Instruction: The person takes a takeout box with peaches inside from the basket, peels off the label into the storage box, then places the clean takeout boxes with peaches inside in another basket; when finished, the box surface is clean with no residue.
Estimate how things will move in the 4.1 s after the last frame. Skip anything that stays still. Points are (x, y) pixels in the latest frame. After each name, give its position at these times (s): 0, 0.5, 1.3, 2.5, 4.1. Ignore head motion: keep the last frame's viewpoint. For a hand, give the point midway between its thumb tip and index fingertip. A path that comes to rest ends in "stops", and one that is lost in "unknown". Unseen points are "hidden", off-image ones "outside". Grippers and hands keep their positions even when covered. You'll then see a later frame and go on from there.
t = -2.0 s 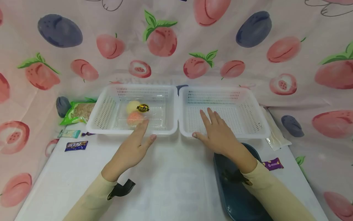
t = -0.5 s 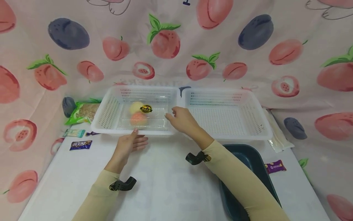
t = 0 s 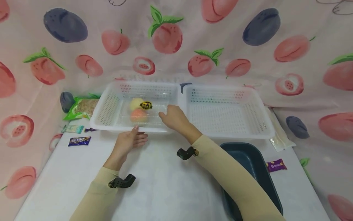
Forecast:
clear plastic takeout box with two peaches: (147, 110) (145, 110) (142, 110) (143, 108) (164, 120)
black and yellow sticker label: (146, 105) (145, 104) (142, 105) (141, 101) (167, 116)
right hand: (164, 114) (164, 108) (160, 112) (167, 102) (198, 123)

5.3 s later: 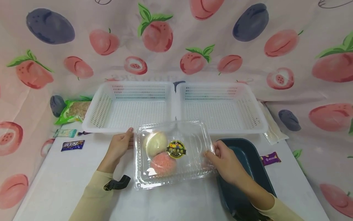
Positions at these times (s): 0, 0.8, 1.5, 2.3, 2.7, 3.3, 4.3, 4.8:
clear plastic takeout box with two peaches: (174, 153) (180, 167) stops
black and yellow sticker label: (176, 149) (182, 162) (178, 163) stops
left hand: (135, 132) (137, 132) (137, 132) (138, 132) (137, 132) (137, 132) (146, 152) (152, 161)
right hand: (207, 152) (212, 166) (208, 167) (208, 160) (208, 160) (212, 152) (199, 140) (185, 155)

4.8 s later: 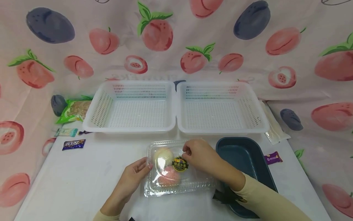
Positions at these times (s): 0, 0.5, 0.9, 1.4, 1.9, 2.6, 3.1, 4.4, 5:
black and yellow sticker label: (180, 163) (179, 164) (179, 164) (179, 164) (179, 164) (178, 164) (180, 162) (227, 152) (234, 165)
right hand: (186, 154) (185, 158) (184, 160) (184, 160) (184, 160) (185, 159) (187, 157) (230, 149) (236, 161)

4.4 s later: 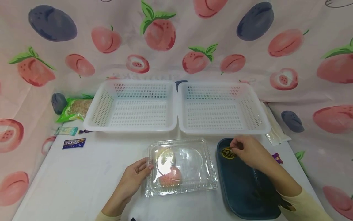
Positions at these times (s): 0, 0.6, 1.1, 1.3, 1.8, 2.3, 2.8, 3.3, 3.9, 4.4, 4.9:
black and yellow sticker label: (228, 153) (235, 166) (234, 171) stops
right hand: (231, 150) (237, 162) (234, 167) (234, 167) (236, 165) (233, 168) (232, 167) (229, 163) (247, 115) (268, 107) (270, 118)

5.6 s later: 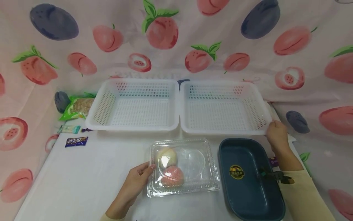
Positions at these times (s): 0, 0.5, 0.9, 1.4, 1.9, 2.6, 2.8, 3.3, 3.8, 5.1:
clear plastic takeout box with two peaches: (183, 168) (182, 168) (182, 166) (186, 153) (195, 132) (211, 107) (216, 107) (222, 108) (220, 110) (219, 113)
left hand: (156, 163) (157, 165) (155, 163) (156, 150) (164, 130) (179, 108) (185, 105) (196, 103) (199, 106) unknown

